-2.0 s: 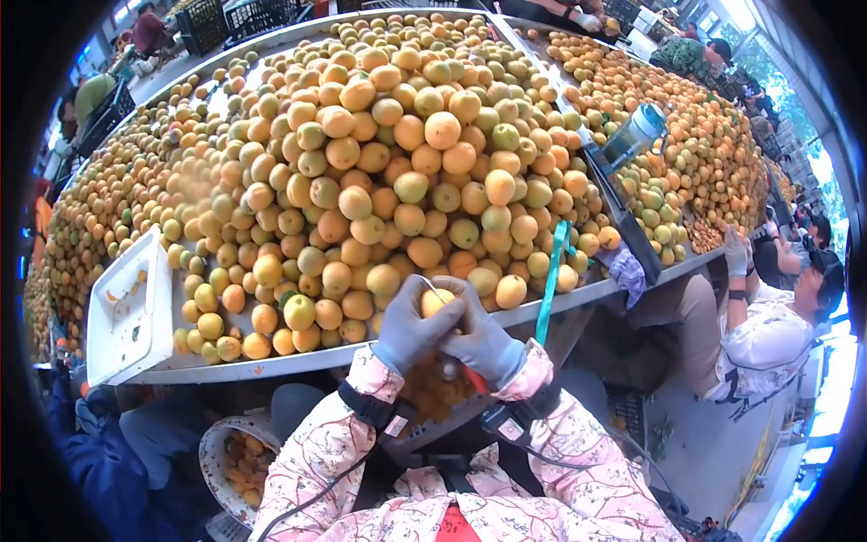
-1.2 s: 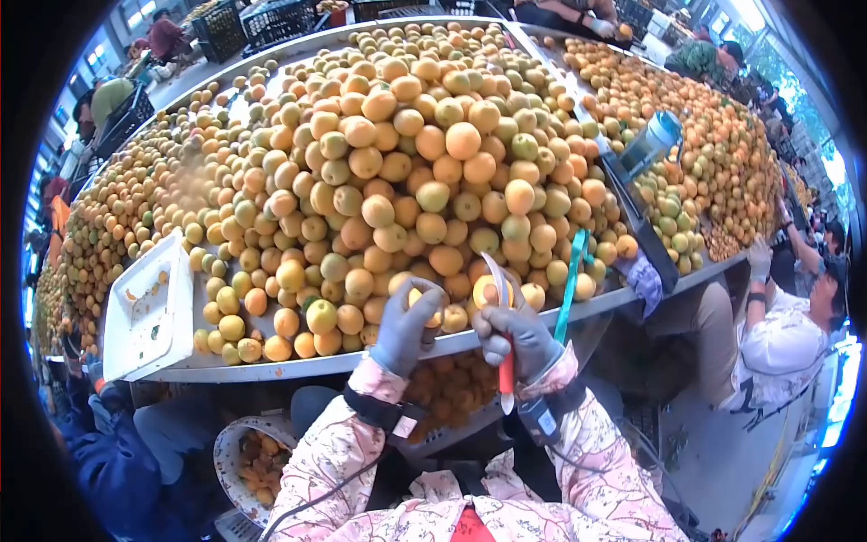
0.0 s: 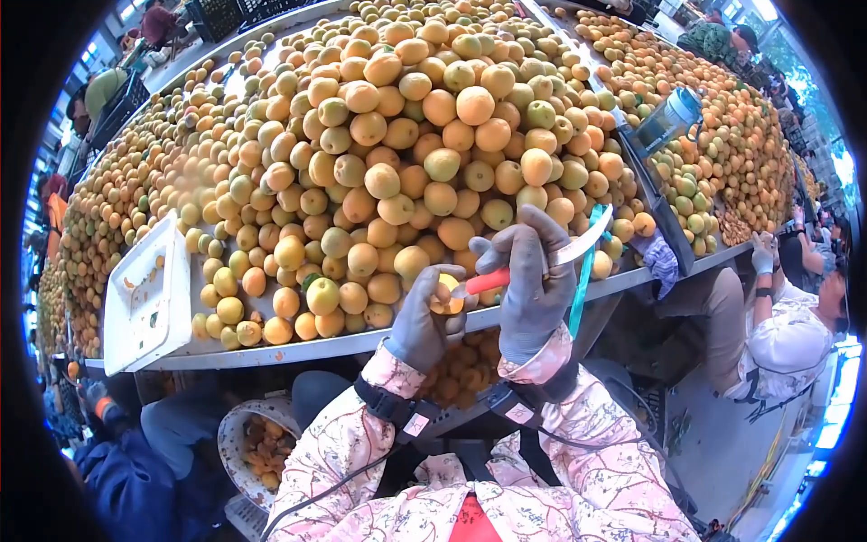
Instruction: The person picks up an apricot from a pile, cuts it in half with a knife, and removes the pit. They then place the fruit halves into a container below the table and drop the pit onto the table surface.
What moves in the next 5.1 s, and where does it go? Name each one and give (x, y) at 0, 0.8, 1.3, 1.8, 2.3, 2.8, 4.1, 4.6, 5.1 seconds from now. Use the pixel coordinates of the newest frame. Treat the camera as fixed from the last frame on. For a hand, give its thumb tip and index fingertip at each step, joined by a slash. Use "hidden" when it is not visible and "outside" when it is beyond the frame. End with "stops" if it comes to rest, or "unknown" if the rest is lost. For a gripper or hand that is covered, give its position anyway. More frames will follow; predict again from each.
red-handled knife: (528, 268) (518, 296) (531, 287) (523, 305) (517, 300) (519, 287) (534, 298) (512, 315) (528, 295)
yellow apricot: (446, 294) (428, 286) (429, 278) (427, 280) (423, 276) (426, 276) (431, 276) (432, 279) (445, 281)
left hand: (428, 270)/(457, 275) (404, 260)/(432, 267) (413, 265)/(426, 247) (412, 270)/(425, 250) (413, 270)/(417, 247) (414, 256)/(440, 259) (422, 260)/(434, 248) (425, 266)/(429, 251) (440, 272)/(445, 262)
right hand: (525, 233)/(523, 207) (478, 286)/(470, 275) (511, 265)/(496, 268) (485, 296)/(481, 281) (509, 273)/(477, 278) (506, 264)/(474, 270) (508, 268)/(481, 265) (476, 286)/(466, 280) (498, 273)/(475, 274)

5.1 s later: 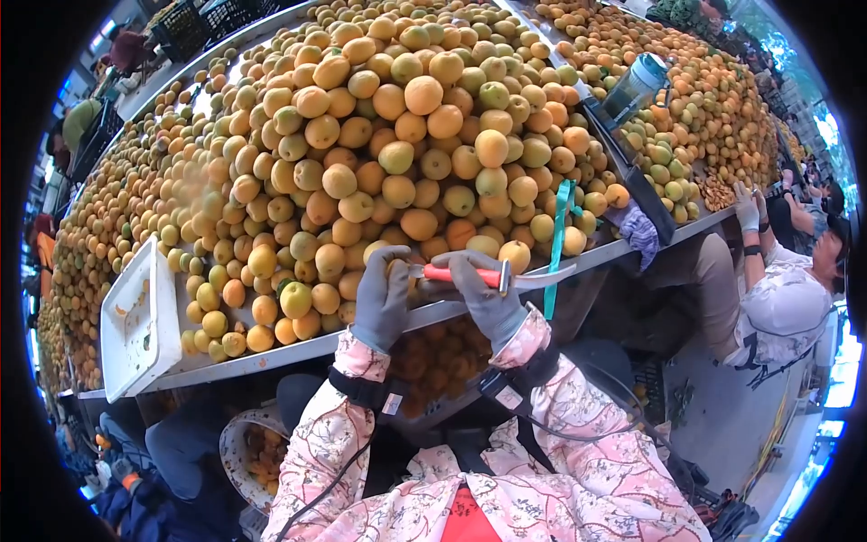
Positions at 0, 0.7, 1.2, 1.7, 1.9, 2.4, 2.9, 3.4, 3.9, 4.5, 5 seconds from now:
red-handled knife: (492, 278) (480, 272) (478, 283) (440, 326) (441, 319) (454, 268) (416, 285) (458, 223) (484, 209) (408, 89) (467, 251)
yellow apricot: (408, 272) (391, 282) (397, 271) (377, 270) (376, 270) (407, 283) (407, 279) (391, 277) hidden hidden hidden
orange apricot: (423, 95) (423, 95) (423, 95) (423, 95) (423, 95) (423, 95) (423, 95) (423, 95) (423, 95) (416, 92) (427, 261)
left hand: (401, 264)/(406, 254) (385, 260)/(395, 252) (384, 254)/(393, 248) (356, 248)/(378, 244) (352, 251)/(376, 246) (382, 262)/(407, 261) (414, 287)/(415, 262) (392, 278)/(397, 253) (448, 376)/(462, 365) (453, 339)/(474, 321) (420, 288)/(431, 251)
right hand: (458, 259)/(437, 263) (450, 257)/(425, 263) (452, 258)/(426, 262) (403, 295)/(398, 276) (398, 300)/(390, 282) (427, 278)/(428, 263) (421, 302)/(422, 273) (440, 242)/(436, 243) (469, 227)/(475, 219) (407, 112)/(426, 74) (437, 293)/(440, 239)

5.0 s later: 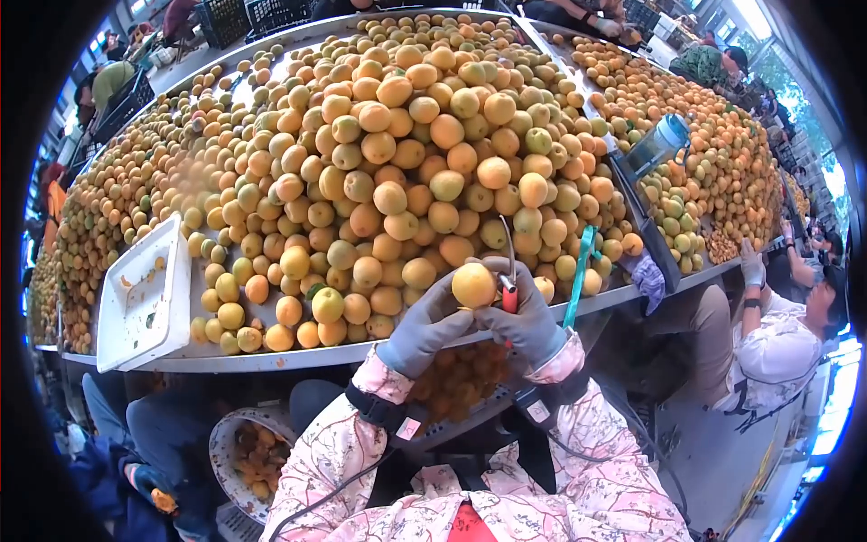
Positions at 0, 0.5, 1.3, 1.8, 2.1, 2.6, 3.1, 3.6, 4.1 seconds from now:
red-handled knife: (509, 280) (494, 290) (463, 296) (464, 304) (465, 308) (461, 305) (466, 301) hidden hidden
orange apricot: (473, 285) (445, 282) (429, 292) (430, 284) (431, 283) (432, 280) (444, 275) stops
left hand: (466, 309)/(473, 276) (450, 303)/(446, 261) (435, 316)/(443, 268) (439, 295)/(446, 266) (427, 283)/(437, 254) (432, 284)/(438, 261) (438, 274)/(442, 260) (438, 277)/(437, 263) (448, 277)/(445, 264)
right hand: (478, 315)/(485, 267) (485, 310)/(486, 274) (481, 329)/(468, 290) (460, 329)/(456, 287) (460, 328)/(458, 292) (458, 319)/(457, 314) (455, 313)/(460, 313) (455, 307)/(456, 306) (450, 309)/(455, 306)

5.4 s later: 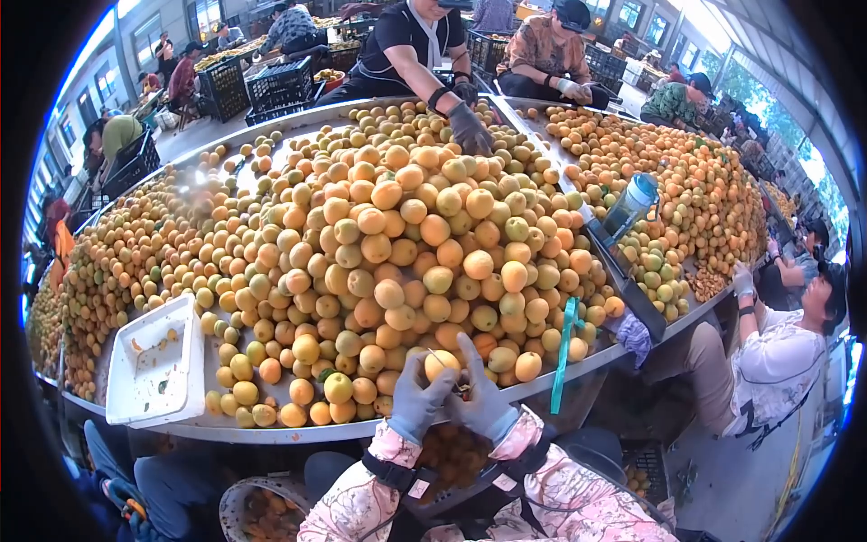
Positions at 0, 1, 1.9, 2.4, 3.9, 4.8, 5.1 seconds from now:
red-handled knife: (459, 383) (511, 389) (519, 359) (506, 367) (540, 347) (444, 242) (463, 226)
orange apricot: (442, 367) (503, 350) (444, 385) (431, 379) (408, 362) hidden hidden
orange apricot: (433, 229) (433, 229) (433, 229) (433, 229) (433, 229) (443, 252) (451, 253)
left hand: (450, 370)/(436, 354) (465, 425)/(465, 400) (426, 365)/(454, 367) (415, 357)/(443, 365) (409, 367)/(405, 337) (471, 448)/(485, 417) (445, 387)/(449, 367)
right hand: (444, 391)/(461, 344) (502, 373)/(501, 330) (518, 333)/(516, 311) (483, 358)/(469, 364) (539, 328)/(517, 328) (445, 257)/(460, 240) (448, 253)/(459, 239)

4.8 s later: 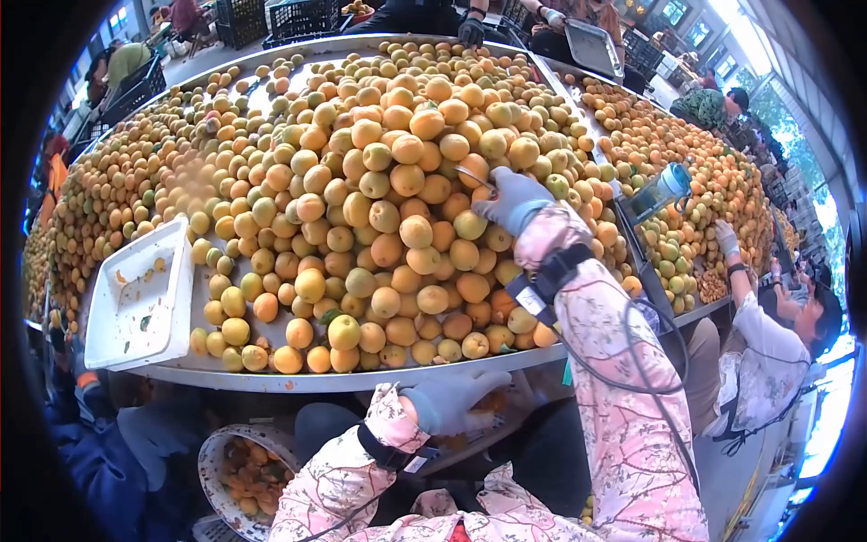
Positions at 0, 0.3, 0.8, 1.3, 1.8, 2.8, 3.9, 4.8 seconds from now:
red-handled knife: (484, 186) (510, 172) (511, 320) (492, 322) (487, 331) (479, 347) hidden hidden
orange apricot: (482, 196) (493, 198) (450, 320) (467, 319) (471, 325) (457, 311) (461, 309) (448, 311)
left hand: (490, 414)/(507, 381) (471, 344)/(475, 322) (452, 324)/(453, 298) (469, 328)/(470, 297) (471, 334)/(474, 308) (452, 310)/(459, 297) (468, 308)/(456, 301) (463, 306)/(459, 304)
right hand: (483, 202)/(501, 187) (491, 197)/(501, 186) (489, 331)/(487, 319) (502, 357)/(495, 321) (485, 369)/(479, 332) (470, 351)/(477, 345) (463, 346)/(475, 339) (451, 350)/(461, 343)

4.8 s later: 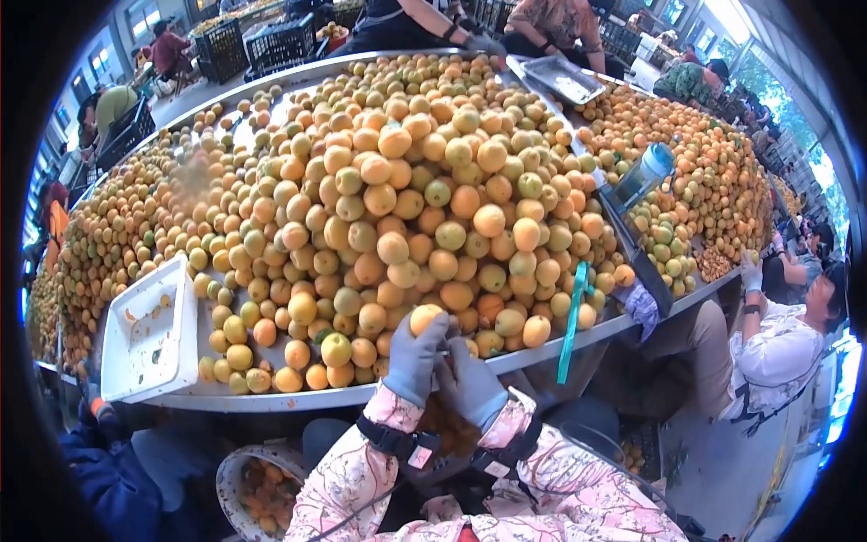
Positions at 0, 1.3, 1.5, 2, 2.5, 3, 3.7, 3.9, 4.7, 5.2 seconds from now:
red-handled knife: hidden (512, 355) (489, 376) (555, 328) (517, 343) (508, 348) (529, 344) (539, 338) (541, 331) (520, 340)
orange apricot: (427, 321) (499, 318) (470, 334) (452, 357) (430, 350) (428, 345) (423, 328) (422, 330) (447, 364) hidden
left hand: (441, 315)/(440, 313) (452, 381)/(462, 356) (444, 346)/(447, 327) (449, 345)/(468, 339) (414, 320)/(442, 336) (411, 317)/(434, 327) (434, 332)/(428, 308) (436, 344)/(427, 309) (445, 380)/(459, 351) (460, 370)/(459, 361)
right hand: (435, 358)/(446, 350) (505, 337)/(499, 315) (478, 353)/(466, 315) (569, 297)/(563, 283) (488, 340)/(479, 336) (493, 333)/(471, 334) (516, 327)/(496, 325) (527, 318)/(509, 317) (534, 313)/(517, 311) (508, 324)/(498, 322)

